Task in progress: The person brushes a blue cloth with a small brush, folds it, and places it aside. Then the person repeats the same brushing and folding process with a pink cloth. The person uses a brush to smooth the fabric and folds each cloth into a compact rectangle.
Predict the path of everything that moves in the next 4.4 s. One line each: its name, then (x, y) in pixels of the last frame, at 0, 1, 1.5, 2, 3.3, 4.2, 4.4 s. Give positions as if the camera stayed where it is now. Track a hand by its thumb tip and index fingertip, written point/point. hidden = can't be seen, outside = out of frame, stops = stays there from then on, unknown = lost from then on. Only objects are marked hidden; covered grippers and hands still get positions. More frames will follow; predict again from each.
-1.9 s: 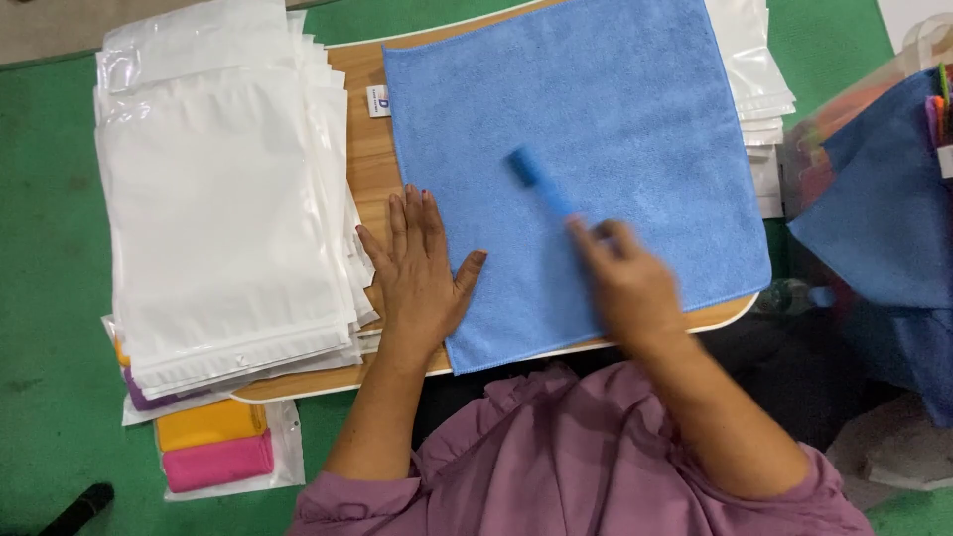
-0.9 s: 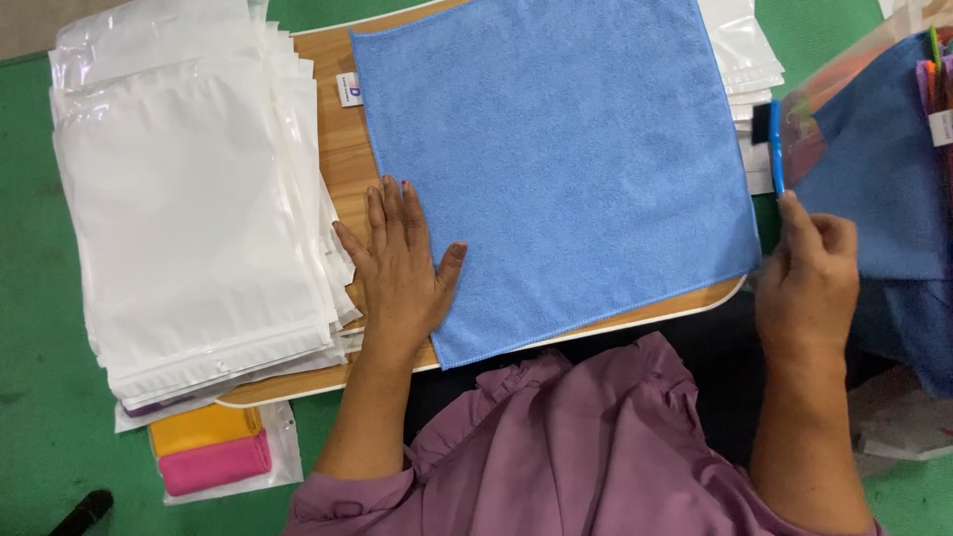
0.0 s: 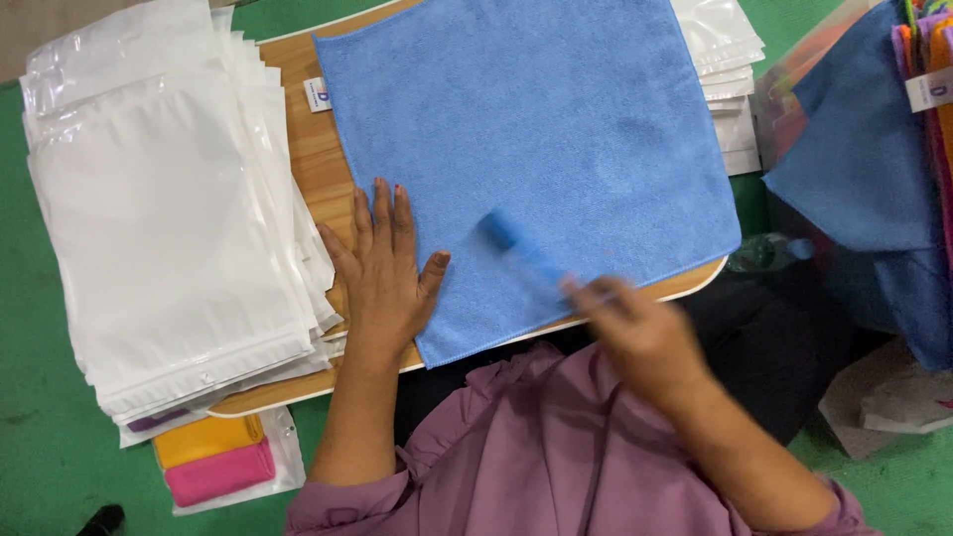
small blue brush with black bristles: (546, 271) (660, 247) (542, 327) (611, 303) (607, 226) (547, 181) (697, 67)
right hand: (602, 309)/(568, 283) (714, 301)/(685, 268) (597, 370)/(572, 342) (650, 354)/(642, 336) (663, 284)/(632, 256) (593, 230)/(567, 194) (744, 119)/(717, 79)

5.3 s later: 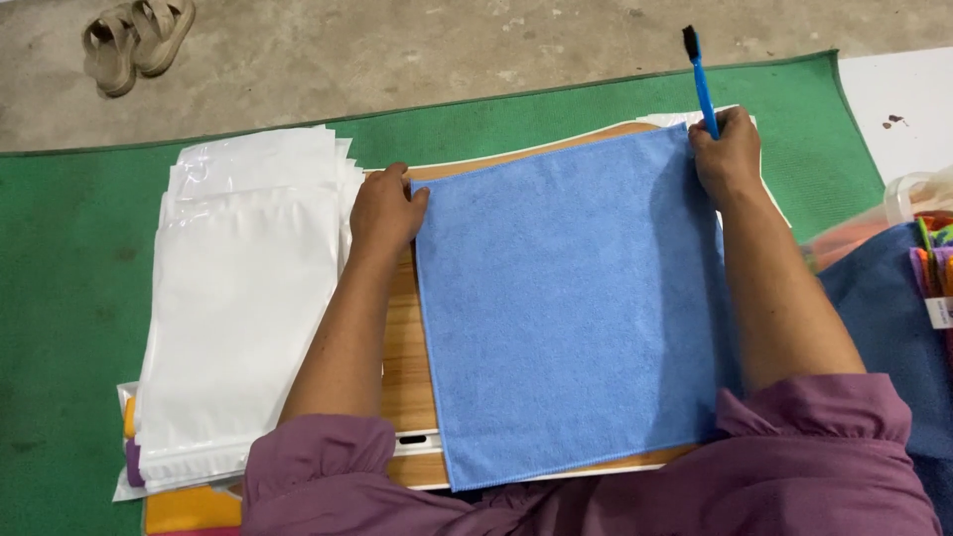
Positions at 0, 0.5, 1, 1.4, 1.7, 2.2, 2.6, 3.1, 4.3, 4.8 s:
small blue brush with black bristles: (704, 95) (789, 35) (827, 186) (867, 344) (672, 349) (656, 367) (587, 370) (765, 312) (566, 303) (545, 284)
light blue microfiber cloth: (573, 302) (569, 249) (594, 170) (566, 293) (563, 286) stops
left hand: (425, 197)/(405, 173) (386, 117)/(384, 112) (350, 329)/(347, 312) (451, 476)/(444, 449) (464, 417)/(455, 376) (470, 399)/(446, 348) (465, 378)/(448, 330) (471, 375)/(451, 325) (490, 310)/(454, 262) (491, 309)/(450, 259)
right hand: (696, 130)/(706, 128) (766, 74)/(774, 53) outside/(935, 191) (837, 381)/(826, 371) (693, 412)/(688, 374) (700, 428)/(674, 395) (633, 429)/(609, 403) (776, 388)/(763, 335) (613, 350)/(583, 323) (605, 326)/(570, 302)

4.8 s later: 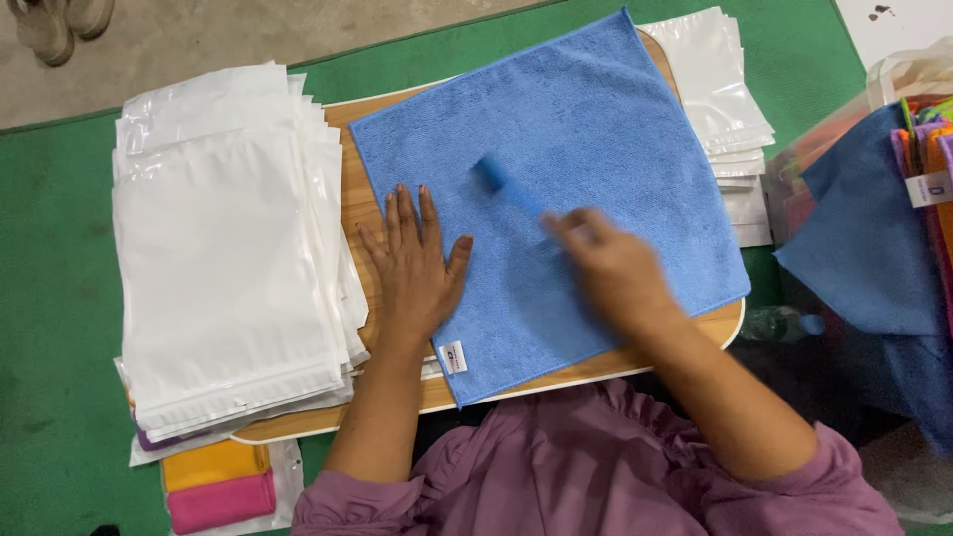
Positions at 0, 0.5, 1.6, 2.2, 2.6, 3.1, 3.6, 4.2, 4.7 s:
small blue brush with black bristles: (526, 204) (727, 98) (453, 169) (611, 189) (681, 245) (604, 336) (578, 390) (581, 354) (770, 273)
left hand: (472, 235)/(425, 188) (469, 235)/(424, 190) (467, 234)/(422, 187) (481, 272)/(443, 218) (487, 349)/(458, 296) (480, 340)/(462, 289) stops
right hand: (590, 242)/(552, 220) (746, 156)/(728, 122) (514, 196)/(474, 176) (657, 240)/(639, 218) (718, 309)/(700, 271) (676, 385)/(641, 357) (633, 424)/(608, 404) (633, 396)/(611, 379) (785, 341)/(773, 304)

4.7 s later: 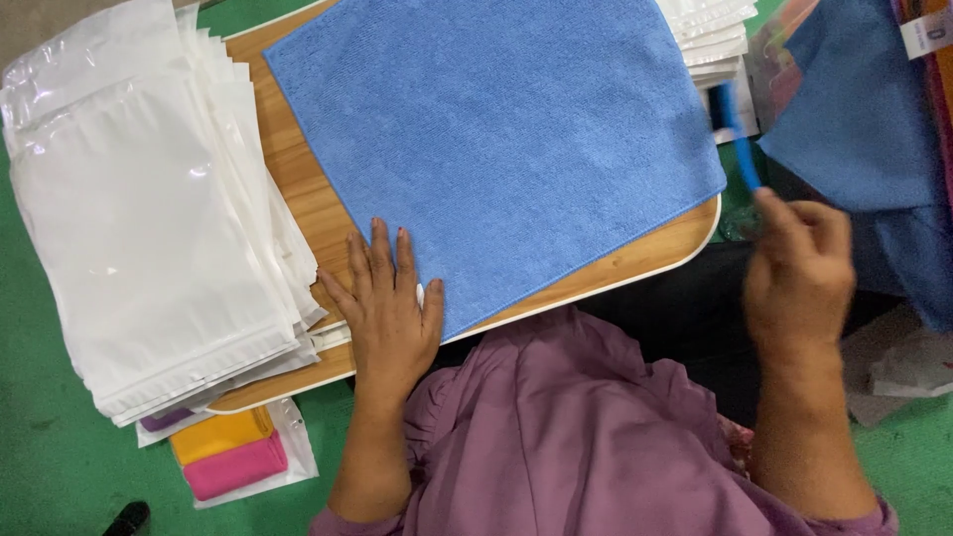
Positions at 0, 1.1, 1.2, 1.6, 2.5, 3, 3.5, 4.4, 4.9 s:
small blue brush with black bristles: (746, 161) (524, 212) (607, 148) (492, 224) (533, 143) (570, 175) (557, 184) (463, 154) (478, 110)
light blue microfiber cloth: (494, 127) (494, 127) (494, 127) (494, 127) (494, 127) (494, 127) (497, 150) stops
left hand: (437, 281)/(403, 228) (437, 280)/(397, 230) (438, 281)/(396, 230) (439, 281)/(398, 229) (438, 281)/(400, 230) (446, 290)/(409, 238) (418, 253)/(373, 198) (424, 206)/(370, 155) (405, 195)/(350, 149)
right hand: (765, 235)/(750, 196) (583, 243)/(554, 227) (656, 201)/(632, 169) (556, 249)/(524, 235) (598, 186)/(560, 164) (624, 226)/(596, 194) (606, 227)/(577, 207) (536, 191)/(494, 171) (562, 159)/(508, 122)

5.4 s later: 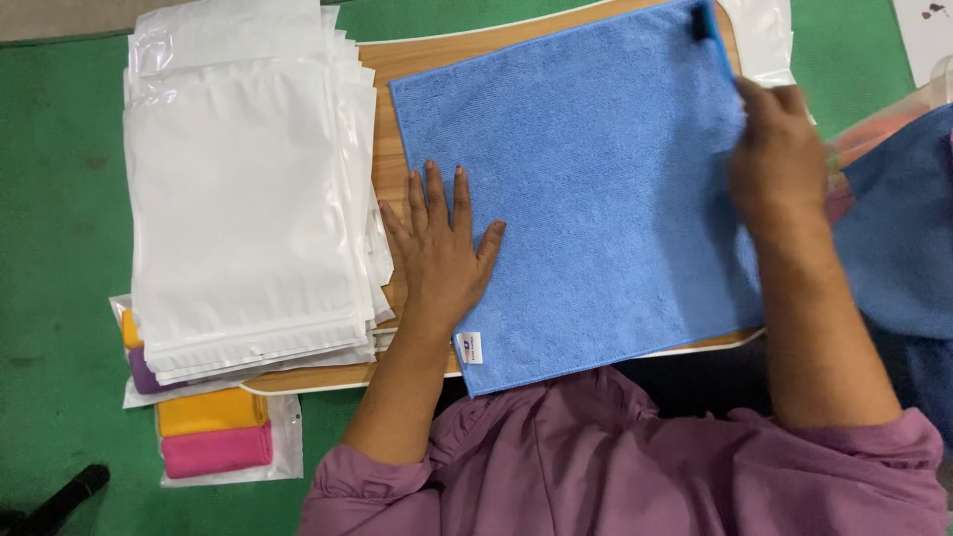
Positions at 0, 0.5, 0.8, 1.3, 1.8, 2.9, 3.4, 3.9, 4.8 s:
small blue brush with black bristles: (724, 63) (578, 75) (481, 143) (514, 144) (679, 63) (521, 276) (712, 221) (768, 242) (850, 271)
left hand: (501, 222)/(460, 167) (500, 224)/(459, 167) (501, 222)/(459, 169) (501, 222)/(460, 170) (501, 222)/(461, 167) (496, 299)/(451, 241) (493, 297)/(448, 238) (494, 299)/(452, 240) (512, 404)/(499, 376)
right hand: (748, 134)/(725, 84) (627, 128)/(592, 89) (547, 163)/(508, 144) (584, 177)/(544, 154) (715, 129)/(691, 87) (579, 306)/(554, 290) (745, 293)/(726, 254) (796, 306)/(785, 269) (791, 318)/(827, 295)

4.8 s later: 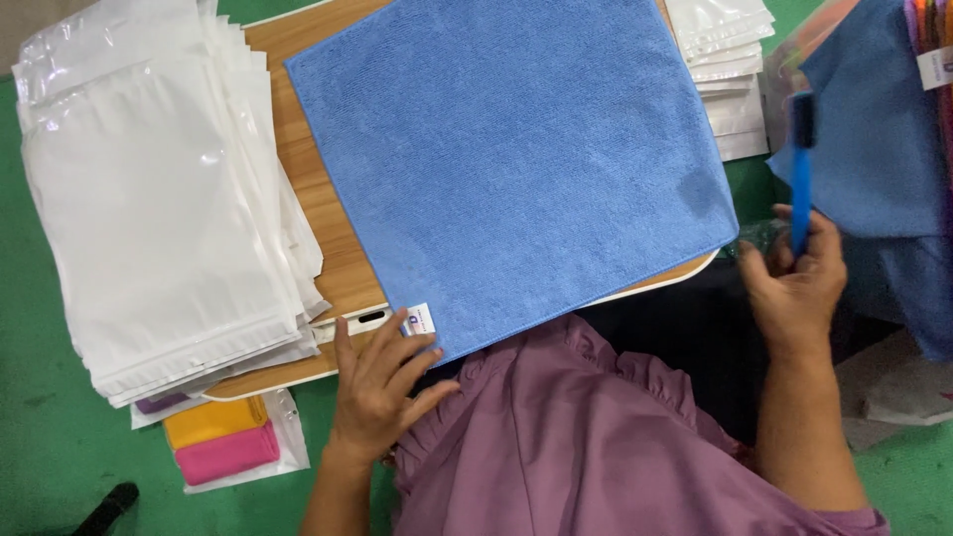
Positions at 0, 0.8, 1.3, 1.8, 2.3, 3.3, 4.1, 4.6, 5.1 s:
small blue brush with black bristles: (801, 182) (753, 65) outside outside outside (533, 154) (622, 166) (730, 211) (521, 246)
light blue microfiber cloth: (514, 152) (536, 251) (531, 174) (528, 165) (526, 163) (517, 167) stops
left hand: (458, 379)/(437, 354) (336, 429)/(335, 440) (313, 178)/(319, 154) (310, 151)/(315, 126) (335, 162)/(335, 139) (426, 215)/(386, 172) (436, 246)/(396, 194) (427, 251)/(400, 203) (423, 250)/(399, 207)
right hand: (747, 243)/(780, 212) (895, 279)/(886, 281) (711, 49)/(714, 41) (678, 33)/(681, 34) (681, 27)/(686, 20) (588, 201)/(561, 174) (658, 223)/(645, 197) (752, 281)/(744, 246) (586, 292)/(559, 268)

